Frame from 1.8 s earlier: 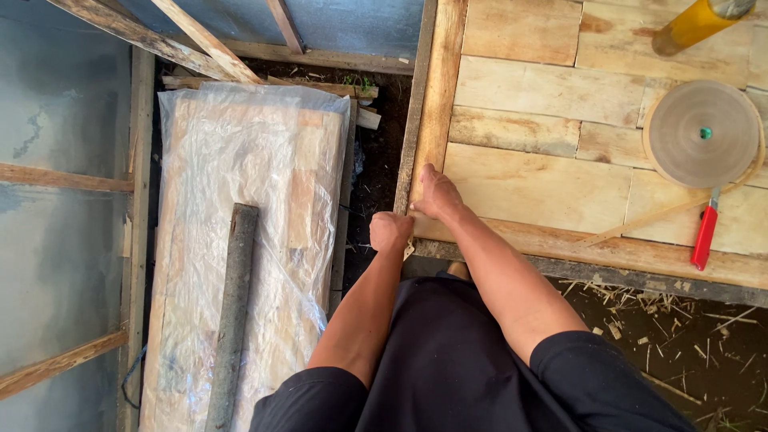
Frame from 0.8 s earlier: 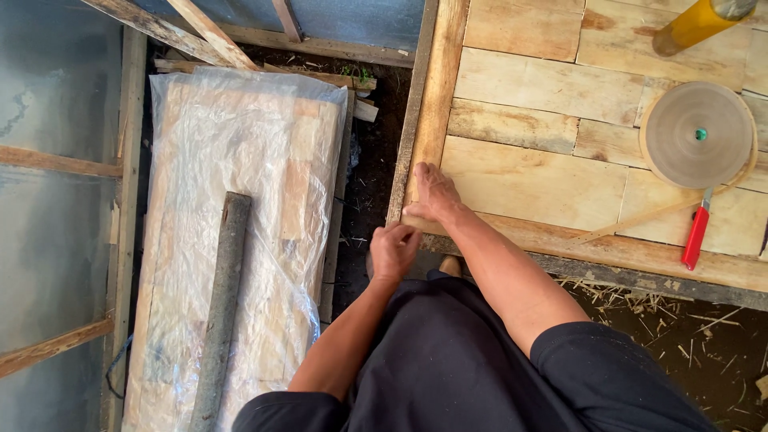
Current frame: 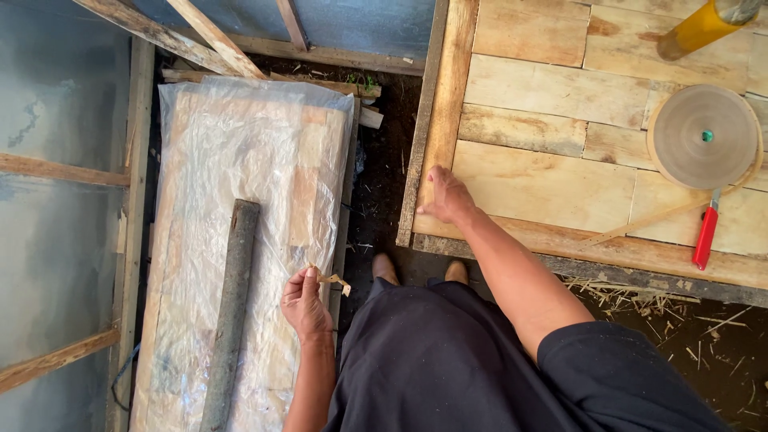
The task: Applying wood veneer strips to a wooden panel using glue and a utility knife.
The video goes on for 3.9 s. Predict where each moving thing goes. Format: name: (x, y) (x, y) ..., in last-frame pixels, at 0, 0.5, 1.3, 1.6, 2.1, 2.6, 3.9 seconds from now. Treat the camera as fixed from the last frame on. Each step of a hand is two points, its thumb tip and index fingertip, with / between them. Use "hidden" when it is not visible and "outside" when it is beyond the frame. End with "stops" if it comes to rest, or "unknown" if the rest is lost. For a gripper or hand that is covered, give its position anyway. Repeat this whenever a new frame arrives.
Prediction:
short strip of brown veneer tape: (332, 281) (361, 234) (443, 217) (453, 200) (473, 185) (466, 171) (456, 147)
left hand: (310, 271)/(308, 270) (362, 242)/(361, 236) (447, 220)/(443, 217) (466, 205)/(457, 195) (465, 199)/(464, 191) (467, 169)/(464, 178) (454, 154)/(447, 167)
right hand: (418, 208)/(431, 181) (433, 202)/(434, 189) (450, 217)/(452, 210) (466, 204)/(474, 197) (498, 175)/(507, 170) (480, 137)/(485, 138) (454, 135)/(460, 134)

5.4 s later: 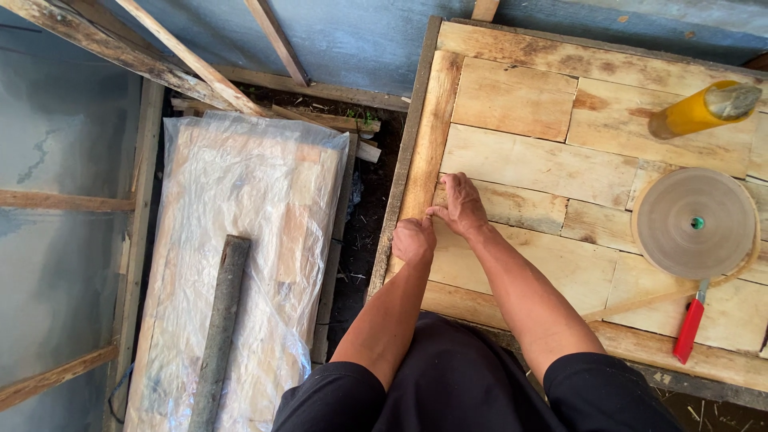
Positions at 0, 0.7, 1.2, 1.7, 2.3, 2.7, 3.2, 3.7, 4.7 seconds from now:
short strip of brown veneer tape: (428, 216) (430, 217) (422, 234) (383, 256) (439, 248) (449, 239) (448, 232) (441, 204) (436, 175)
left hand: (430, 217)/(424, 229) (432, 223)/(435, 227) (426, 234)/(424, 236) (376, 246)/(380, 248) (441, 253)/(440, 255) (448, 246)/(445, 242) (455, 240)/(451, 222) (438, 212)/(434, 210) (436, 179)/(425, 189)
right hand: (427, 212)/(444, 180) (430, 217)/(443, 182) (428, 224)/(443, 184) (443, 207)/(445, 192) (443, 250)/(435, 244) (450, 239)/(456, 238) (453, 232)/(457, 231) (449, 193)/(455, 194) (435, 163)/(439, 162)

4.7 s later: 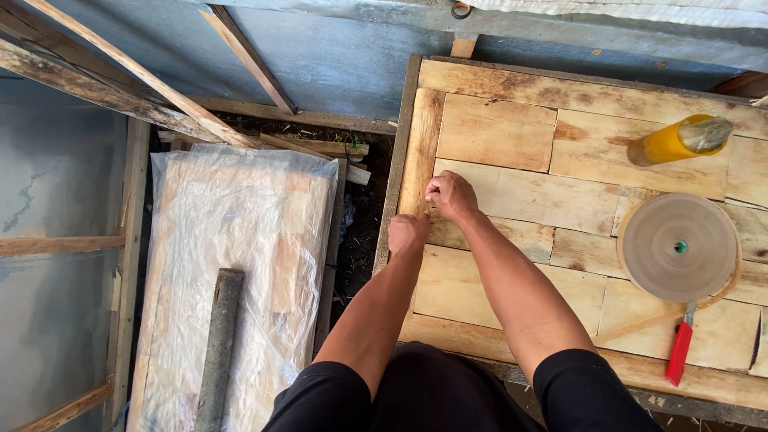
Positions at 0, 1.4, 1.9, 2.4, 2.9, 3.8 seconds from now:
short strip of brown veneer tape: (428, 209) (429, 202) (427, 212) (412, 239) (394, 273) (375, 289)
left hand: (429, 213)/(418, 222) (427, 212)/(414, 224) (425, 216)/(417, 224) (449, 237)/(444, 242) (387, 248)/(391, 266) (358, 263)/(373, 277)
right hand: (427, 196)/(431, 195) (429, 190)/(441, 177) (424, 210)/(436, 179) (424, 215)/(438, 184) (425, 218)/(436, 184) (429, 225)/(441, 223)

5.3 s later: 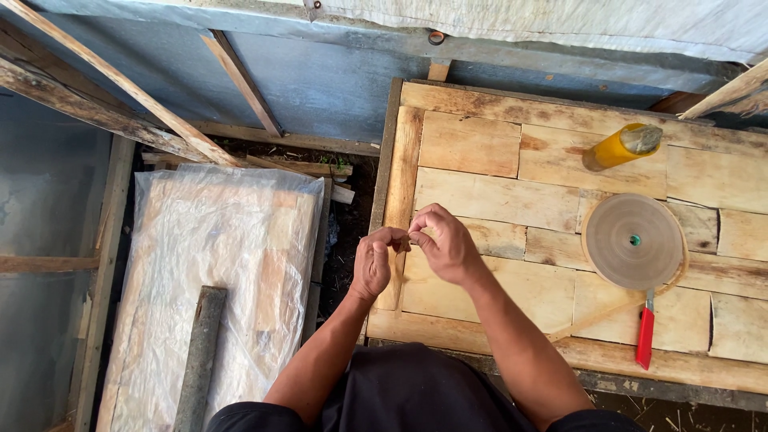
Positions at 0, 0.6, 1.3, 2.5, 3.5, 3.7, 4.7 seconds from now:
short strip of brown veneer tape: (406, 240) (411, 212) (426, 162) (423, 108) (424, 111) (425, 111) (425, 118)
left hand: (381, 243)/(406, 240) (386, 207)/(403, 206) (425, 170)/(424, 178) (422, 108)/(426, 124) (422, 110)/(429, 128) stops
right hand: (406, 238)/(413, 237) (413, 219)/(419, 221) (431, 148)/(434, 150) (423, 97)/(426, 98) (423, 100)/(427, 101) (422, 100)/(427, 100) (421, 119)/(436, 92)

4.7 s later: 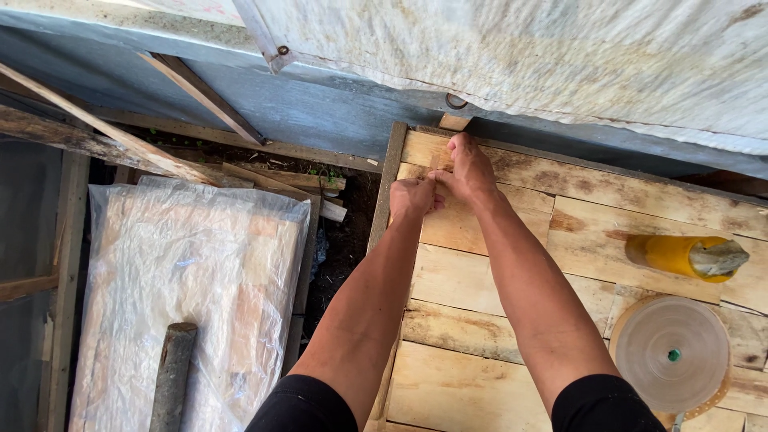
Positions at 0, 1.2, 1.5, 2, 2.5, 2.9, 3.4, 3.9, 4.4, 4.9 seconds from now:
short strip of brown veneer tape: (434, 178) (425, 194) (420, 200) (414, 190) (413, 173) (394, 186) (409, 192) (420, 184) (411, 172) (407, 164)
left hand: (433, 175)/(438, 191) (420, 199)/(423, 199) (423, 203)/(427, 201) (418, 190)/(421, 192) (415, 187)/(407, 166) (398, 189)/(373, 168) (390, 210)/(385, 182) (397, 203)/(390, 184) (406, 174)/(409, 183) (404, 170)/(403, 179)
right hand: (430, 178)/(451, 147) (430, 184)/(428, 182) (420, 194)/(420, 191) (414, 185)/(417, 184) (424, 155)/(427, 156) (404, 199)/(442, 152) (431, 195)/(448, 175) (447, 171)/(431, 147) (418, 163)/(404, 136) (411, 153)/(404, 129)

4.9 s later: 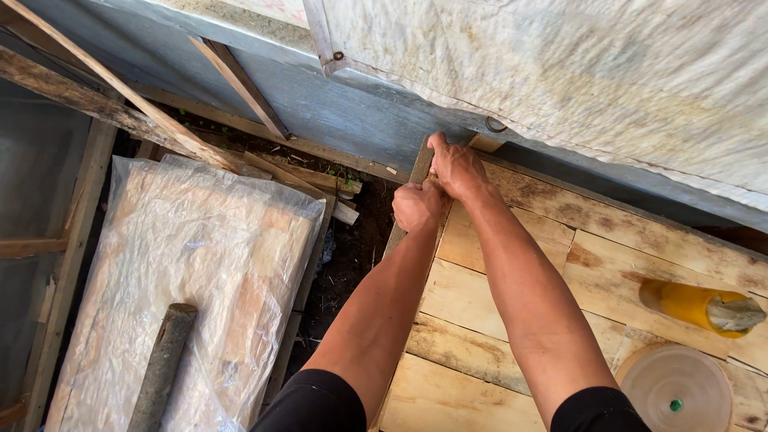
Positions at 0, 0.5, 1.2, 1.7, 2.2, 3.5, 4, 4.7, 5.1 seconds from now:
short strip of brown veneer tape: (432, 178) (432, 178) (429, 178) (427, 181) hidden (417, 313) (412, 367) (418, 378) hidden
left hand: (428, 183)/(425, 191) (428, 182)/(424, 192) (425, 181)/(421, 190) (437, 194)/(431, 195) (413, 301)/(411, 277) (375, 307)/(411, 302) (380, 394)/(399, 368) (375, 407)/(399, 393) (385, 344)/(399, 320)
right hand: (437, 167)/(434, 143) (432, 169)/(445, 138) (425, 179)/(446, 150) (429, 179)/(445, 149) (426, 179)/(446, 146) (432, 306)/(440, 280) (408, 373)/(418, 350) (413, 381)/(427, 369) (438, 344)/(455, 330)

